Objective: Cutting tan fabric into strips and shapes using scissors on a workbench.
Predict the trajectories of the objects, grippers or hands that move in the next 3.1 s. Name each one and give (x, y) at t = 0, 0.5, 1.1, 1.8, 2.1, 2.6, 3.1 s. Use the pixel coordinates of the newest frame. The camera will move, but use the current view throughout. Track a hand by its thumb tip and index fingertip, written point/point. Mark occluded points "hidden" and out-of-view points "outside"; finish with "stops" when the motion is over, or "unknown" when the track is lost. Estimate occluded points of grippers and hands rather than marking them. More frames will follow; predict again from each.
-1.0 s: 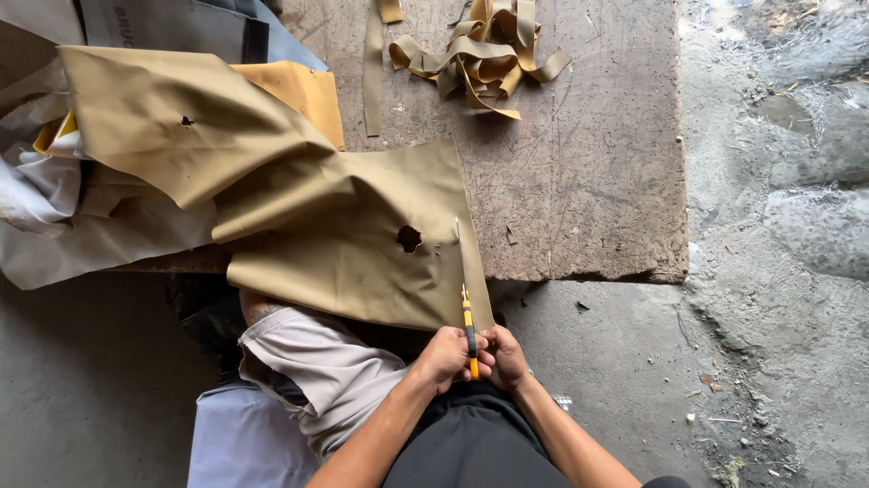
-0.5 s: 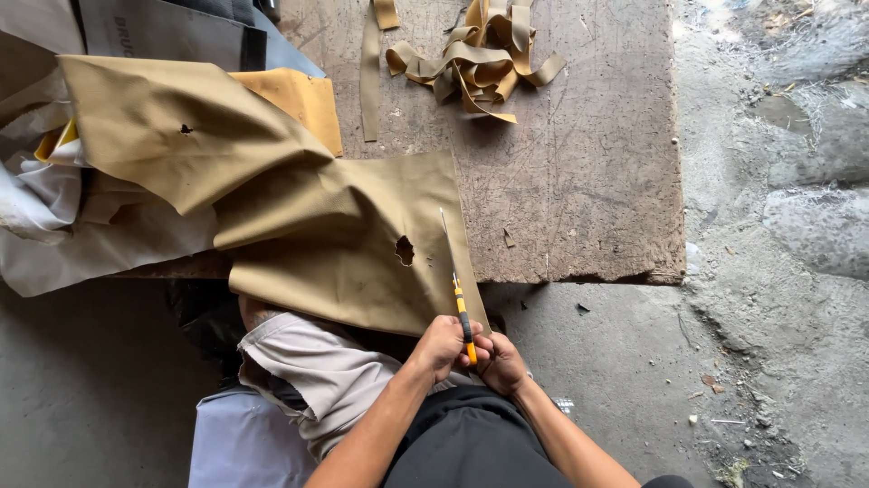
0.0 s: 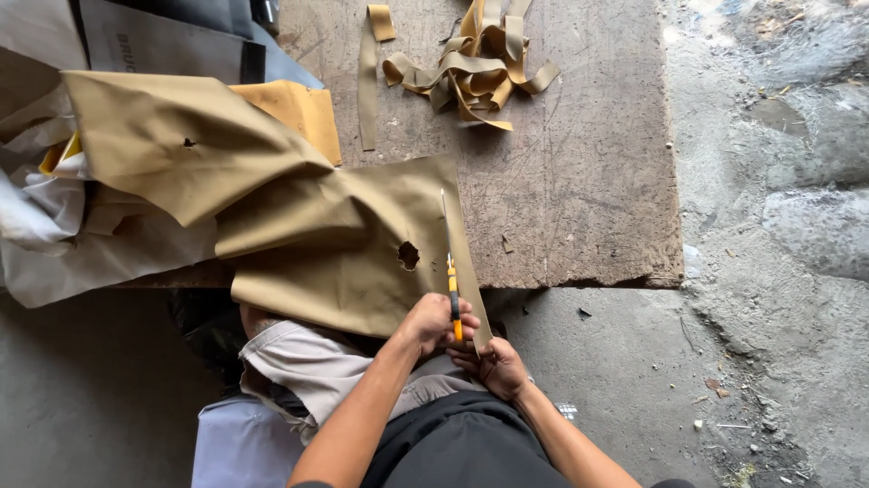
yellow and black scissors: (451, 271) (446, 236) (449, 206) (408, 347) (359, 367) (312, 373) (327, 358)
large tan fabric sheet with holes: (282, 203) (285, 205) (289, 206) (281, 204) (281, 204) (274, 203) (292, 161)
tan fabric strip: (464, 264) (465, 264) (468, 260) (496, 147) (469, 65) hidden hidden
left hand: (471, 305)/(469, 311) (462, 269)/(466, 275) (462, 241)/(465, 245) (428, 392)/(429, 390) (389, 407)/(386, 400) (344, 397)/(347, 397) (336, 385)/(353, 376)
right hand: (476, 353)/(468, 347) (481, 357)/(463, 354) (484, 358)/(469, 355) (514, 180)/(513, 160) (452, 151)/(482, 125) (345, 228)/(356, 188) (309, 151)/(329, 104)

